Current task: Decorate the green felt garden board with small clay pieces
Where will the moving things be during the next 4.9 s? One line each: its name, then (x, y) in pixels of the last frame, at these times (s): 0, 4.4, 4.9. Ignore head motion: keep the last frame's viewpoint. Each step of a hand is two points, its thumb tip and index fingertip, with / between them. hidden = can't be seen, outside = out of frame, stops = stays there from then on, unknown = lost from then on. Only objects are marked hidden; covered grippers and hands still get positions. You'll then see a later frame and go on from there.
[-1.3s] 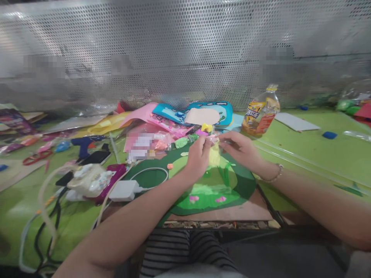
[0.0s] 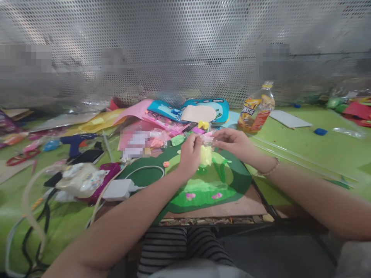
small bag of pale yellow clay: (206, 153) (213, 129) (215, 129)
left hand: (200, 136)/(202, 144) (90, 143)/(78, 152) unknown
right hand: (211, 144)/(211, 139) (217, 137)/(217, 125) (218, 137)/(216, 130)

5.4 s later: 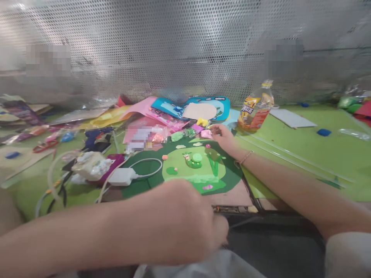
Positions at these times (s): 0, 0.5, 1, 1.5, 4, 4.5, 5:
left hand: (211, 232)/(202, 234) (245, 221)/(258, 210) (237, 218)/(250, 204) (232, 219)/(252, 205) unknown
right hand: (213, 136)/(210, 129) (211, 136)/(210, 130) (212, 138)/(211, 133) (214, 138)/(211, 134) (223, 128)/(233, 137) (231, 128)/(239, 137) (246, 123)/(252, 134)

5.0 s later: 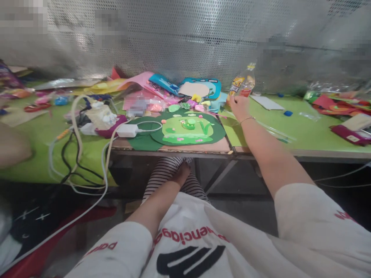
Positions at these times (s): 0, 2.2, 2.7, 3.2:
right hand: (231, 97)/(234, 106) (217, 109)/(221, 114) (217, 109)/(220, 117) (216, 109)/(219, 117)

